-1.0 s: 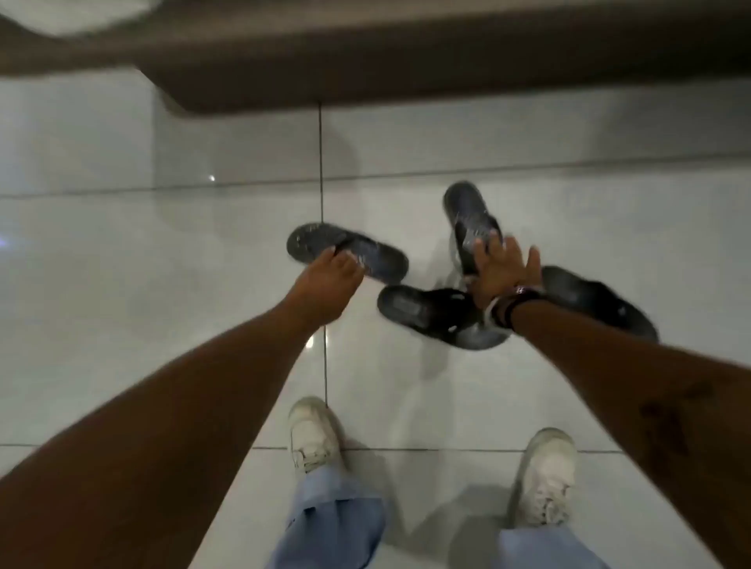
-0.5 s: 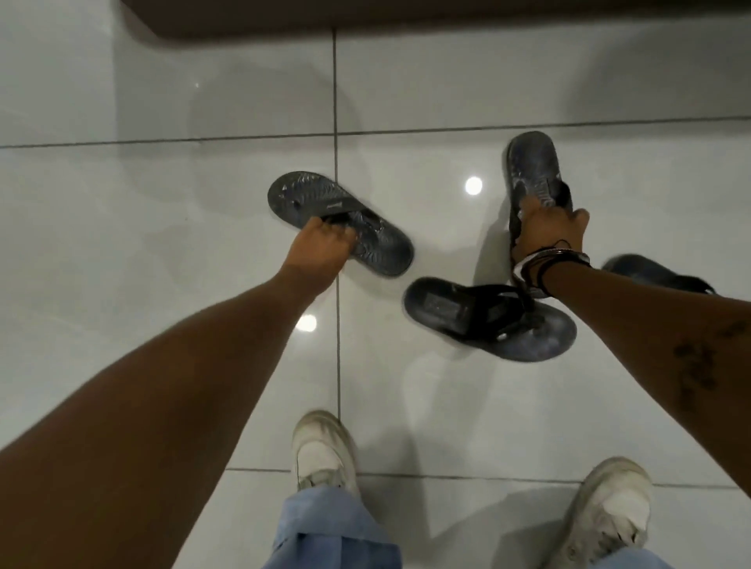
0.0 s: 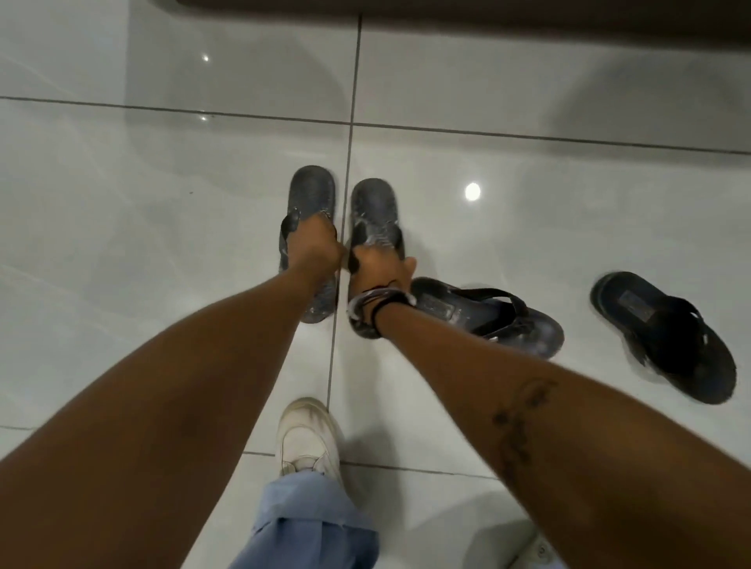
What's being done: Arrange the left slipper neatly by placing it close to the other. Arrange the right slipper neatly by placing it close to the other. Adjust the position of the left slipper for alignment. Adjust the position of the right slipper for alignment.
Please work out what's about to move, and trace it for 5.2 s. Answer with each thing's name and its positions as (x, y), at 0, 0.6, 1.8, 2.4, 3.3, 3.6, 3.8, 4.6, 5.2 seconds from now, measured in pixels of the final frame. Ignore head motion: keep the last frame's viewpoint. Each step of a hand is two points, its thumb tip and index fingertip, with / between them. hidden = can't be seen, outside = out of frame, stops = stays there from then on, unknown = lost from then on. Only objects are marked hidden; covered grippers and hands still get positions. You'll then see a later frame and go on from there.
worn grey textured flip-flop: (310, 243) (329, 246) (329, 246) (314, 245) (313, 262) (307, 222) (321, 186) (333, 212) (359, 227)
worn grey textured flip-flop: (375, 255) (374, 275) (374, 275) (374, 275) (370, 272) (359, 213) (370, 199) (382, 202) (389, 204)
black slipper with heel label: (488, 318) (487, 324) (625, 304) (619, 295) (619, 295) (619, 295) (619, 295) (619, 295) (615, 315)
black slipper with heel label: (664, 337) (664, 337) (664, 337) (664, 337) (664, 337) (664, 337) (664, 337) (664, 337) (710, 330)
left hand: (329, 243)/(330, 244) (491, 282)/(457, 297) (572, 295)/(558, 290) (349, 274)/(325, 281) (347, 262)/(339, 271) (335, 218)/(329, 215) (355, 174)/(338, 188) (370, 189)/(342, 197) (563, 256)/(542, 219)
right hand: (359, 271)/(355, 261) (584, 341)/(584, 306) (598, 328)/(604, 295) (407, 308)/(426, 262) (418, 297)/(431, 261) (417, 266)/(438, 221) (418, 270)/(439, 215) (469, 263)/(475, 225) (656, 331)/(661, 340)

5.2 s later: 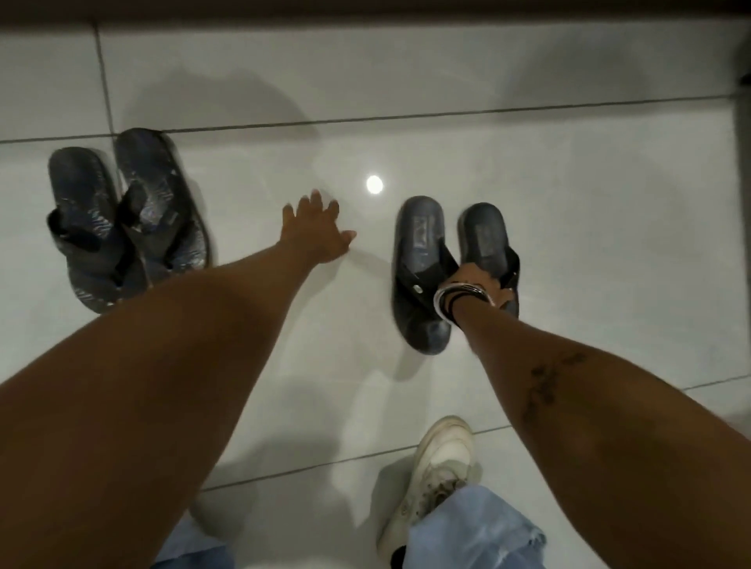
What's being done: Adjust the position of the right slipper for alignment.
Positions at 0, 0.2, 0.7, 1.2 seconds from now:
black slipper with heel label: (422, 275) (432, 269) (475, 195) (477, 190)
black slipper with heel label: (488, 270) (496, 261) (538, 193) (541, 189)
left hand: (352, 230)/(332, 199) (372, 243)/(350, 213) (399, 264)/(352, 217) (394, 256)/(354, 222)
right hand: (447, 281)/(458, 288) (466, 268)/(471, 281) (519, 191)/(520, 201) (505, 192)/(515, 186)

